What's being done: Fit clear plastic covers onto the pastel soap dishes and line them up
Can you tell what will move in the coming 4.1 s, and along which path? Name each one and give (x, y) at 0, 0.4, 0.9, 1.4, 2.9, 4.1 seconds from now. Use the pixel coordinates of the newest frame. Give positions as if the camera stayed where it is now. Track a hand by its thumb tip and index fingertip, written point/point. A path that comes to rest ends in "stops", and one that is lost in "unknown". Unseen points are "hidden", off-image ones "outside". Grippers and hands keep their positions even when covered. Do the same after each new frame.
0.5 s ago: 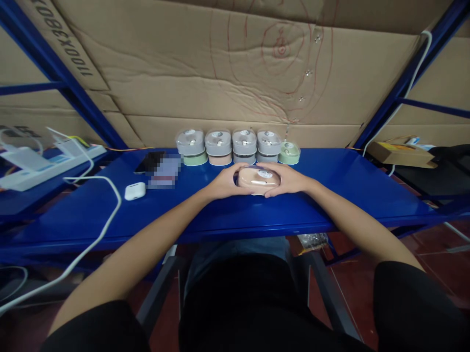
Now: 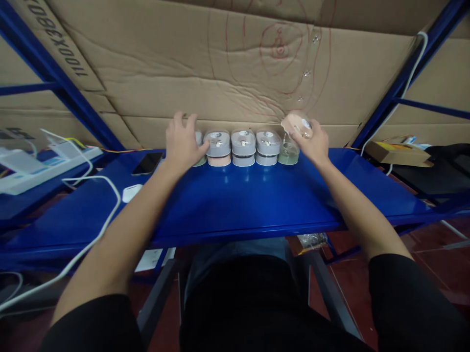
pink soap dish with clear cover: (296, 126) (286, 142) stops
gray soap dish: (192, 145) (191, 146) (191, 144) (211, 133) (233, 172) (257, 184)
clear plastic cover: (189, 138) (190, 138) (190, 138) (209, 126) (281, 172) (282, 166)
left hand: (210, 143)/(200, 121) (203, 147)/(184, 137) (209, 152)/(182, 138) (220, 154)/(198, 116) (232, 182)/(228, 177) (253, 204)/(255, 185)
right hand: (289, 133)/(305, 122) (286, 131)/(297, 136) (310, 128)/(309, 138) (289, 128)/(286, 129) (276, 186)/(274, 166) (276, 181)/(278, 163)

